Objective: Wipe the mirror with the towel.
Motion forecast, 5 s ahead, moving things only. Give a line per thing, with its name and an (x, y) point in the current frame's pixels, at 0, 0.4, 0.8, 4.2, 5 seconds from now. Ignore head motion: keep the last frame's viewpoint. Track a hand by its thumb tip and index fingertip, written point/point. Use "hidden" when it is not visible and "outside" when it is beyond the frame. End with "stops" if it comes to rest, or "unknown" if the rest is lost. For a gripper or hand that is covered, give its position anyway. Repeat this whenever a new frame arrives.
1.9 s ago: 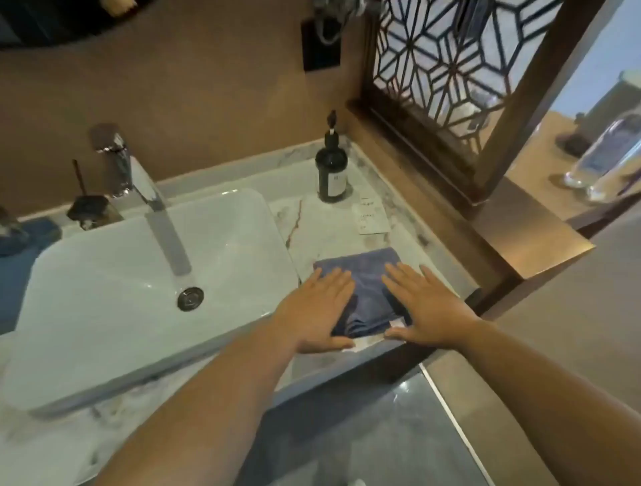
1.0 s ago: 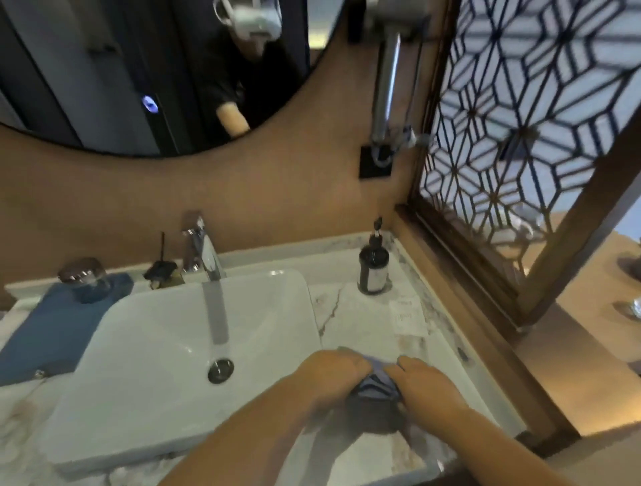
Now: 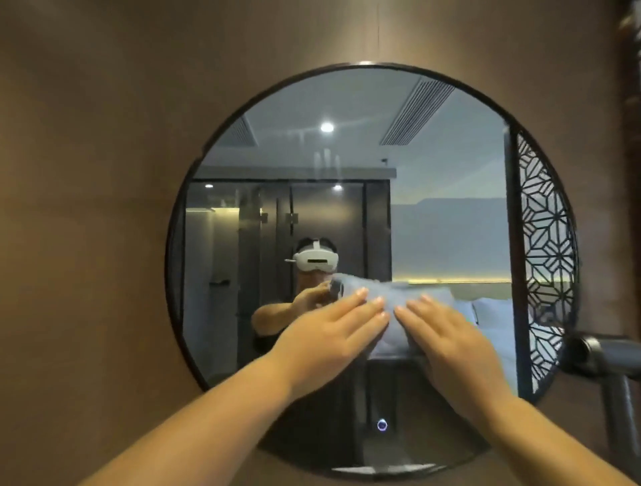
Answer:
blue-gray towel: (393, 319) (391, 255) (367, 252) (258, 319) (332, 362)
left hand: (354, 341)/(383, 313) (329, 279)/(343, 244) (231, 257)/(209, 228) (198, 272)/(183, 244) (241, 260)/(226, 229)
right hand: (424, 342)/(404, 310) (395, 285)/(388, 255) (336, 291)/(337, 242) (247, 357)/(222, 335) (329, 391)/(300, 372)

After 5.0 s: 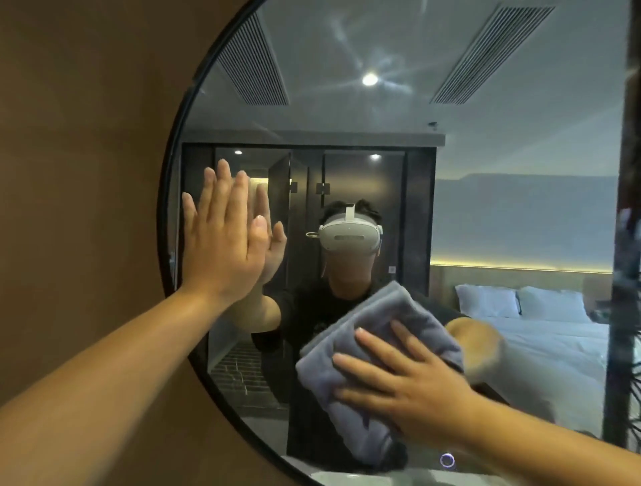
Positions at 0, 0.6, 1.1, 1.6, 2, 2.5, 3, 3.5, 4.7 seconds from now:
blue-gray towel: (377, 369) (418, 99) (428, 144) (420, 70) (424, 36) (434, 123) (455, 75) (496, 177) (587, 44)
left hand: (256, 218)/(236, 172) (293, 219)/(271, 172) (396, 199)/(386, 141) (375, 108)/(371, 65) (402, 54)/(399, 13) (404, 130)/(399, 74) (431, 87)/(432, 26) (470, 193)/(463, 137) (342, 149)/(319, 104)
right hand: (372, 408)/(333, 380) (367, 152)/(366, 99) (385, 194)/(406, 119) (423, 115)/(434, 60) (429, 53)/(426, 8) (445, 140)/(447, 87) (460, 89)/(475, 34) (522, 190)/(519, 144) (551, 61)/outside

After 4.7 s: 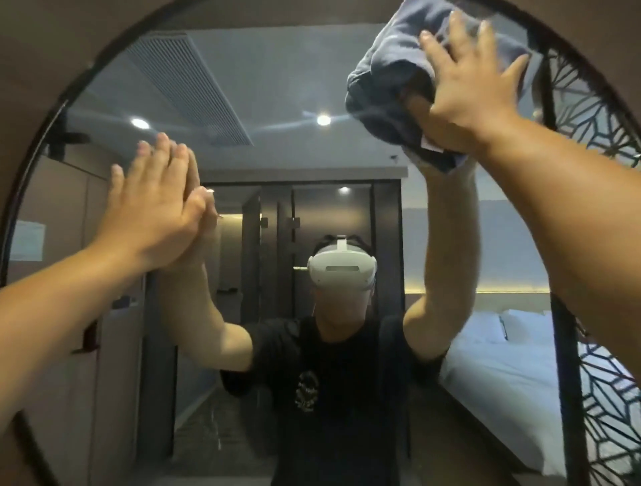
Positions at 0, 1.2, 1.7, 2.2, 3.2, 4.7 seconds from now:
blue-gray towel: (436, 78) outside (296, 385) (320, 396) outside (502, 75)
right hand: (402, 95)/(426, 36) outside (261, 425)/(268, 366) (304, 435)/(291, 384) outside (461, 101)/(487, 48)

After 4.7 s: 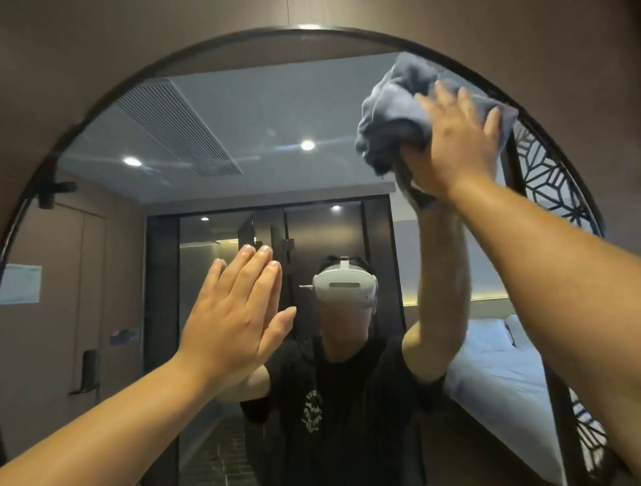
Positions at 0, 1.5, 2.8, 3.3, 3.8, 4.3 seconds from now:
blue-gray towel: (433, 116) (498, 416) outside (480, 353) (453, 169) (258, 149)
left hand: (289, 303)/(271, 267) (404, 312)/(376, 272) (368, 323)/(362, 280) (338, 313)/(345, 275) (196, 305)/(201, 266) (94, 308)/(109, 266)
right hand: (401, 140)/(418, 94) (481, 447)/(472, 388) outside (465, 391)/(471, 330) (417, 188)/(453, 144) (232, 175)/(244, 128)

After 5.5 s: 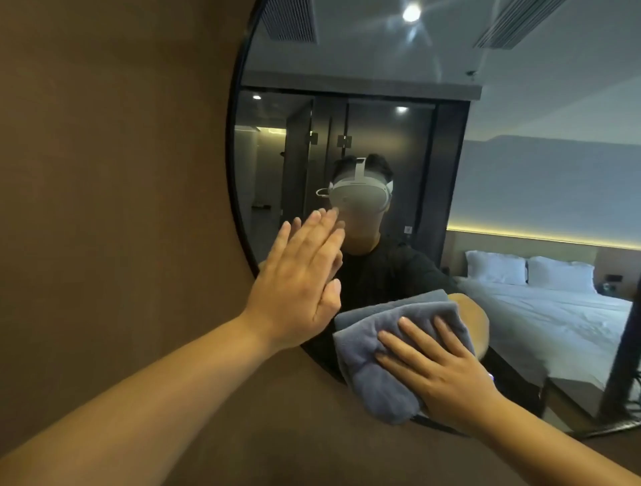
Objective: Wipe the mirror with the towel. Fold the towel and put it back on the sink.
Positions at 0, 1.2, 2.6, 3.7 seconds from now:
blue-gray towel: (401, 353) (421, 382) hidden outside
left hand: (332, 277)/(338, 228) (383, 375)/(388, 323) unknown
right hand: (393, 382)/(372, 348) (391, 409)/(392, 362) unknown

